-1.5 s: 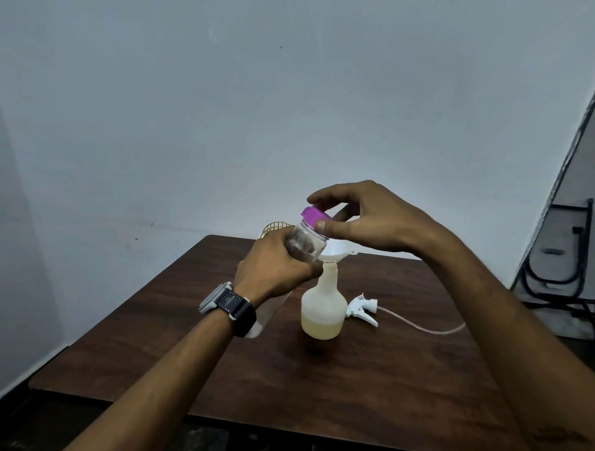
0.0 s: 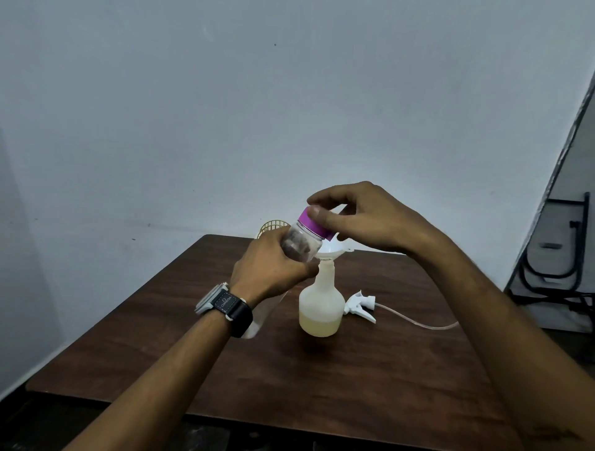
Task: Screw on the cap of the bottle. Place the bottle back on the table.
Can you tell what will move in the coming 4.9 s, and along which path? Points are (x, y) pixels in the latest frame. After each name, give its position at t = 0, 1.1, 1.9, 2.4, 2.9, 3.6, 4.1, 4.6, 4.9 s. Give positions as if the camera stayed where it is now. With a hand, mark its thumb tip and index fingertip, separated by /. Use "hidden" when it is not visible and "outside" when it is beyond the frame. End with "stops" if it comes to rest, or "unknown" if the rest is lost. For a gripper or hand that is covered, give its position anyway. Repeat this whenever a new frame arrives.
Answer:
tall clear plastic bottle: (278, 281) (279, 278) (274, 244) (317, 184) (355, 212) (358, 222) (384, 214) stops
purple bottle cap: (316, 222) (310, 216) (288, 184) (355, 145) (386, 194) (386, 204) stops
left hand: (325, 264)/(307, 252) (321, 260)/(302, 248) (319, 241)/(273, 204) (280, 247)/(259, 220) (292, 260)/(286, 245) (304, 271)/(292, 258) (305, 261)/(286, 245) (294, 261)/(277, 240) (304, 278)/(290, 247)
right hand: (310, 209)/(305, 206) (306, 216)/(295, 201) (275, 205)/(283, 164) (340, 157)/(359, 129) (375, 204)/(390, 184) (378, 216)/(391, 201) (382, 222)/(415, 197) (359, 197)/(363, 193) (316, 238)/(323, 209)

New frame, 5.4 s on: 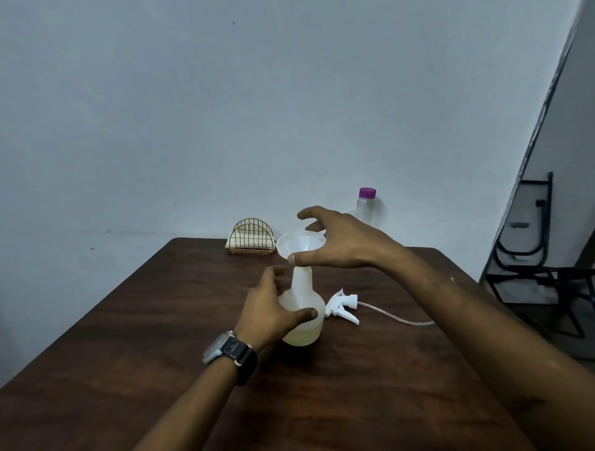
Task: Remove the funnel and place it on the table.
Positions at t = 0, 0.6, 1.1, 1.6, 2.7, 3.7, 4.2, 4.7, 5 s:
white plastic funnel: (301, 245) (306, 224) (310, 234) (311, 237) (315, 241) (394, 232) (390, 238) (378, 247) (379, 248)
left hand: (316, 312)/(287, 267) (313, 316)/(280, 272) (313, 316)/(280, 273) (313, 316)/(281, 275) (313, 316)/(280, 276) (315, 320)/(293, 266) (278, 281)/(275, 247) (296, 269)/(291, 251) (294, 277)/(291, 256)
right hand: (290, 257)/(296, 213) (294, 227)/(311, 192) (299, 241)/(318, 204) (301, 247)/(319, 209) (307, 249)/(328, 206) (382, 220)/(407, 214) (375, 241)/(404, 244) (371, 249)/(400, 247) (368, 252)/(393, 250)

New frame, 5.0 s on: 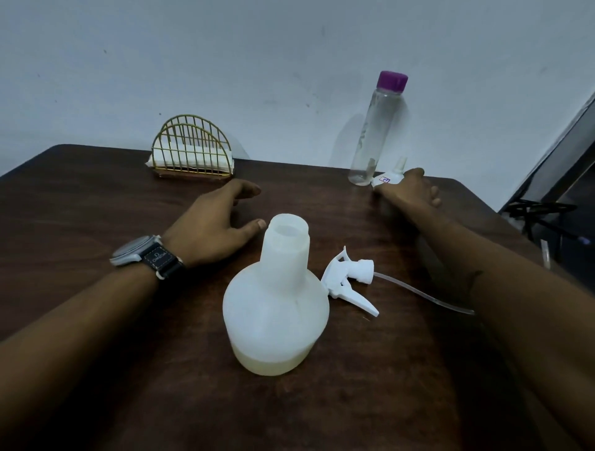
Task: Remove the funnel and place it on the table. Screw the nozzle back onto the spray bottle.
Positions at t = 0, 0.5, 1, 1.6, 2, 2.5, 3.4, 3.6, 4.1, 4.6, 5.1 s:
white plastic funnel: (391, 177) (404, 179) stops
white trigger spray nozzle with tube: (345, 275) (345, 275) (345, 275) (345, 275) (345, 275) (348, 276) hidden hidden outside outside (361, 95)
left hand: (264, 224)/(260, 187) (238, 220)/(233, 179) (226, 227)/(224, 180) (218, 228)/(224, 190) (250, 367)/(255, 240) (304, 354)/(244, 209) (302, 338)/(239, 213) (301, 339)/(237, 217) stops
right hand: (376, 182)/(410, 181) (415, 195)/(415, 187) (375, 195)/(388, 187) (354, 196)/(349, 197) (369, 282)/(348, 248) (367, 272)/(363, 256) unknown

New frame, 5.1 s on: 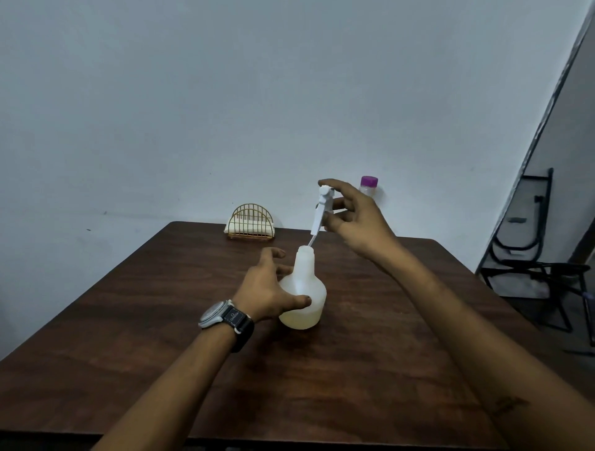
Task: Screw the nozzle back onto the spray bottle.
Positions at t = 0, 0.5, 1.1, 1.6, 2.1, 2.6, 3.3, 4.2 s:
white trigger spray nozzle with tube: (324, 206) (305, 230) (301, 236) (302, 236) (302, 236) (303, 236) stops
left hand: (310, 299)/(283, 251) (309, 300)/(282, 253) (309, 299)/(281, 252) (310, 299)/(281, 252) (311, 300)/(283, 253) (312, 300)/(284, 252) (314, 300)/(286, 258) (330, 310)/(313, 280)
right hand: (322, 214)/(317, 184) (304, 243)/(299, 213) (295, 254)/(306, 217) (299, 256)/(321, 209) (293, 258)/(320, 212) (305, 253)/(322, 214) (298, 255)/(313, 219) (309, 257)/(319, 231)

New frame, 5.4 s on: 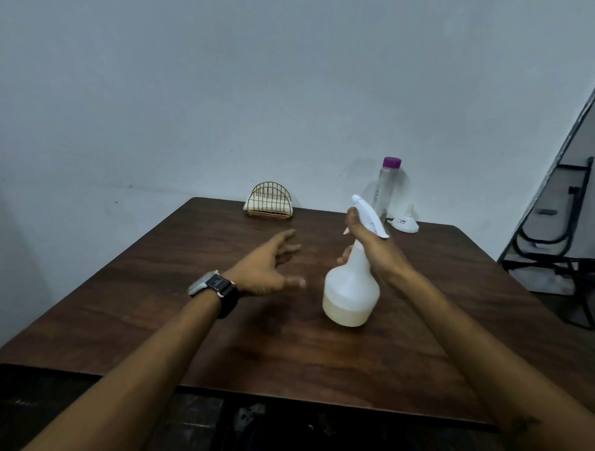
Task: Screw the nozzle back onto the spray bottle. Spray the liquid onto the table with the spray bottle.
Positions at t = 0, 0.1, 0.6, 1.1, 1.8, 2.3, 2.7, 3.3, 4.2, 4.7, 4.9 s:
white trigger spray nozzle with tube: (367, 216) (385, 211) (384, 243) (374, 257) (371, 254) (372, 258) (373, 257) (389, 231) (371, 252) stops
translucent white spray bottle: (351, 290) (368, 291) (440, 319) (432, 332) (432, 331) (440, 334) (441, 337) (423, 326) (434, 331) (446, 330) (438, 329)
left hand: (304, 287)/(293, 233) (281, 259)/(273, 224) (275, 247)/(266, 240) (268, 247)/(259, 242) (268, 248)/(257, 241) (270, 248)/(257, 239) (273, 249)/(262, 242) (275, 247)/(271, 243) stops
right hand: (347, 210)/(342, 207) (363, 206)/(364, 197) (378, 259)/(382, 273) (368, 271)/(372, 288) (364, 271)/(372, 284) (365, 278)/(370, 289) (366, 281)/(371, 289) (373, 251)/(363, 249) (367, 275)/(365, 285) (362, 269)/(372, 285) (359, 271)/(363, 281)

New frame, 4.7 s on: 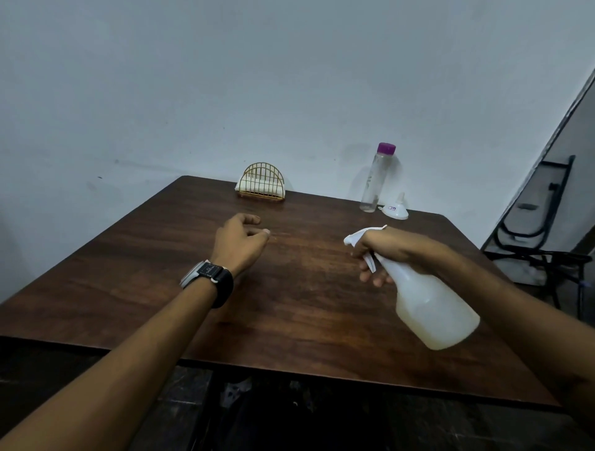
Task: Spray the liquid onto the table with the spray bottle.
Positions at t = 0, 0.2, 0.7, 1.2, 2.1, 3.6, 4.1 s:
white trigger spray nozzle with tube: (362, 237) (362, 234) (412, 189) (435, 184) (408, 207) (409, 229) (349, 207)
translucent white spray bottle: (432, 308) (425, 308) (398, 280) (403, 270) (428, 301) (476, 299) (411, 265)
right hand: (354, 250)/(363, 266) (352, 252)/(355, 261) (383, 198)/(383, 212) (399, 190)/(396, 200) (383, 220)/(381, 230) (407, 249)/(394, 247) (348, 226)/(335, 222)

